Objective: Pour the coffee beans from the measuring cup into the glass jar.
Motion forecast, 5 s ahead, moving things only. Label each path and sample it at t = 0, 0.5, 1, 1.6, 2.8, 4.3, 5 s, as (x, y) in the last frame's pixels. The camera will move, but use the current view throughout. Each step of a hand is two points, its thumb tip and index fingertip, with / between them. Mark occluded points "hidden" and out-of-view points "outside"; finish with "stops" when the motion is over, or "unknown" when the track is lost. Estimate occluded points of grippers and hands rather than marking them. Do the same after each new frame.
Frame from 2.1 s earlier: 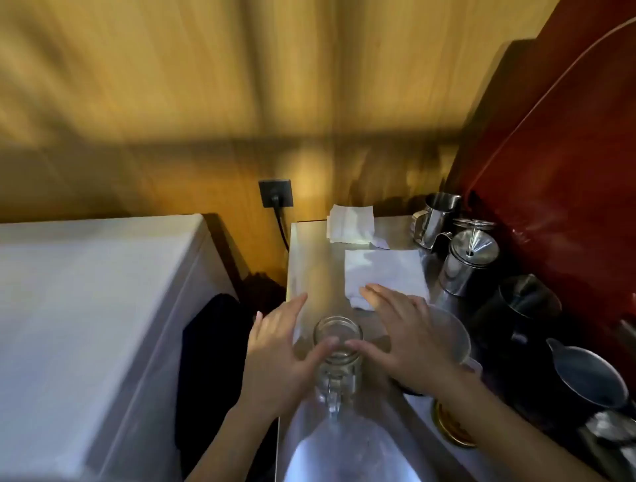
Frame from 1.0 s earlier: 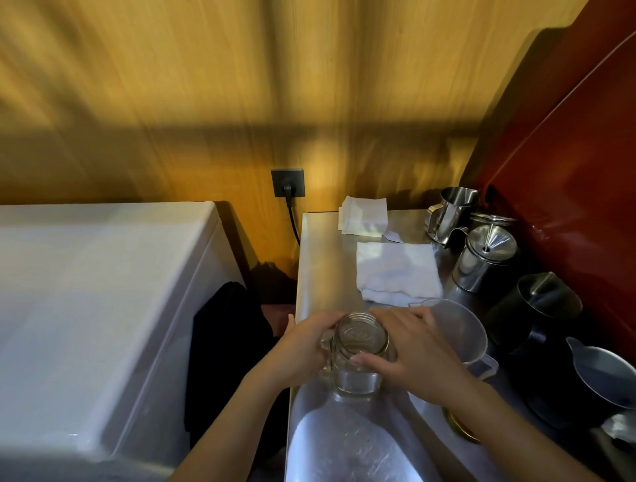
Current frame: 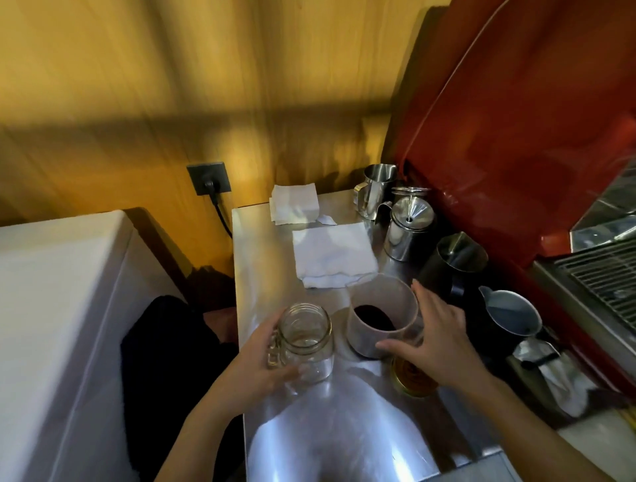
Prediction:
clear plastic measuring cup: (381, 316) (379, 316) (362, 296) (370, 280) (284, 296) (255, 311) (249, 313)
left hand: (315, 368)/(301, 311) (311, 371)/(297, 315) (312, 372)/(293, 325) (319, 370)/(295, 314) stops
right hand: (377, 342)/(408, 276) (399, 328)/(409, 332) (388, 289)/(387, 291) (385, 251)/(406, 270) (311, 258)/(337, 249) (294, 287)/(319, 275) (297, 293)/(321, 284)

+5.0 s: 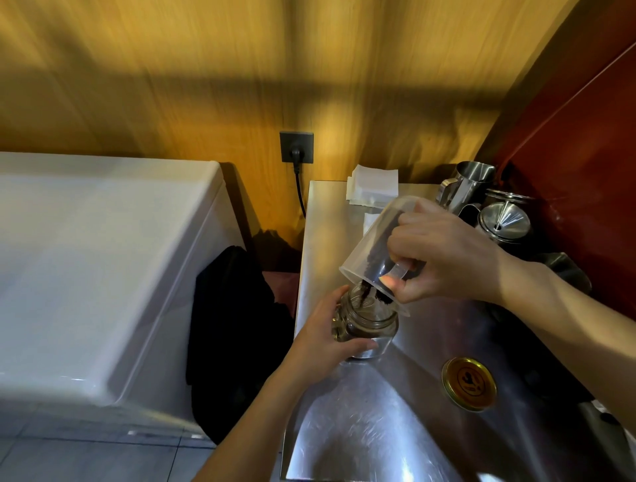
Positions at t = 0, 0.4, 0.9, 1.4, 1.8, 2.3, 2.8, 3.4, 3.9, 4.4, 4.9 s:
right hand: (382, 265)/(407, 262) (381, 271)/(407, 268) (383, 269)/(409, 264) (381, 273)/(398, 267) (382, 276)/(397, 268) (380, 269)/(410, 268) (382, 271)/(409, 270) (381, 273)/(411, 270) (382, 271)/(407, 269) (380, 278)/(407, 274) (382, 286)/(409, 280)

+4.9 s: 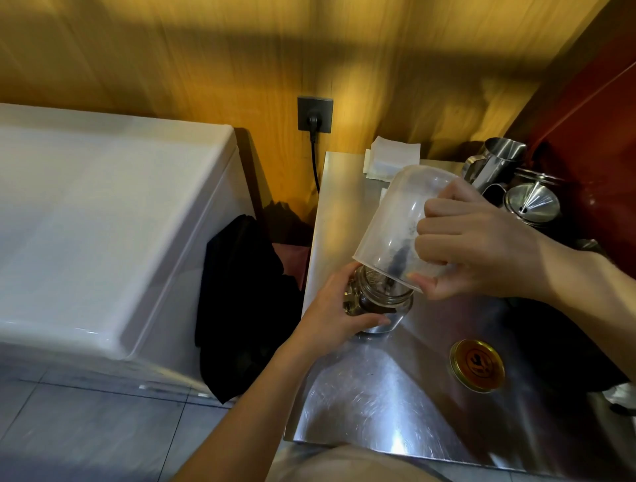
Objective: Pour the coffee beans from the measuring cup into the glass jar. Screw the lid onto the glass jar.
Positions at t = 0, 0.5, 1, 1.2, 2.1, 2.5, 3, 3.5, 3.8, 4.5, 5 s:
clear plastic measuring cup: (407, 228) (409, 235) (419, 230) (419, 238) (478, 241) (485, 268) (493, 269) (495, 260) stops
gold metal jar lid: (477, 365) (477, 365) (477, 365) (477, 365) (477, 365) (477, 365) (477, 365) (477, 365) (477, 365) (467, 290) (400, 274)
left hand: (392, 316)/(369, 265) (391, 315)/(370, 268) (392, 315)/(371, 266) (391, 315)/(372, 270) (386, 325)/(366, 263) (382, 326)/(372, 268) (386, 324)/(375, 267) (383, 327)/(373, 265) (385, 327)/(376, 267) (385, 326)/(379, 268) (391, 324)/(379, 264)
right hand: (402, 259)/(433, 255) (403, 269)/(434, 263) (409, 267)/(442, 263) (409, 271)/(443, 269) (499, 234)/(499, 257) (506, 270)/(507, 284) (509, 280)/(501, 284) (468, 335)/(503, 315) (450, 374)/(489, 336) (435, 308)/(460, 262) (378, 299)/(391, 253)

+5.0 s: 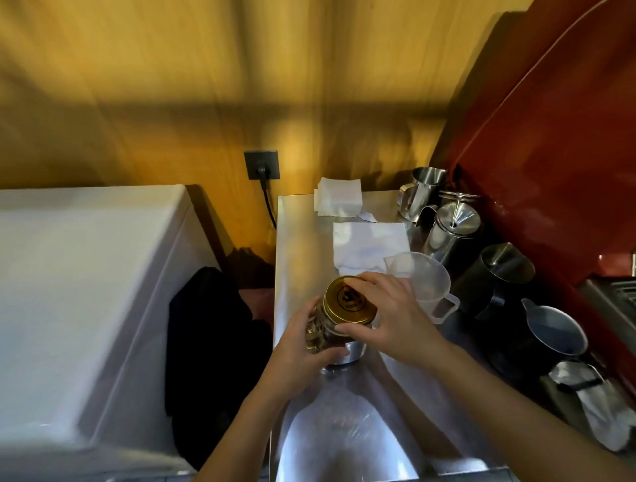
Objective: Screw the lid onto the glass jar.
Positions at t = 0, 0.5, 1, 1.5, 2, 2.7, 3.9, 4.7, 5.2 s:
left hand: (354, 350)/(334, 295) (354, 350)/(332, 296) (365, 349)/(324, 285) (359, 345)/(348, 292) (362, 344)/(350, 299) (362, 341)/(349, 289) (364, 344)/(347, 297) (363, 340)/(350, 288) (364, 342)/(352, 296)
right hand: (337, 329)/(343, 284) (336, 332)/(336, 286) (345, 331)/(330, 283) (351, 332)/(331, 288) (336, 330)/(326, 279) (354, 328)/(322, 284) (327, 327)/(349, 283) (345, 328)/(322, 284) (316, 300)/(360, 290)

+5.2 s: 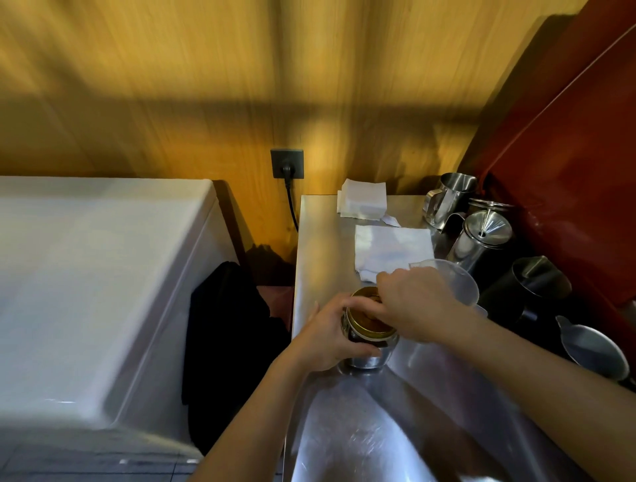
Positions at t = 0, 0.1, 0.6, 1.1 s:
right hand: (341, 302)/(385, 295) (351, 300)/(379, 282) (370, 343)/(349, 288) (352, 338)/(354, 300)

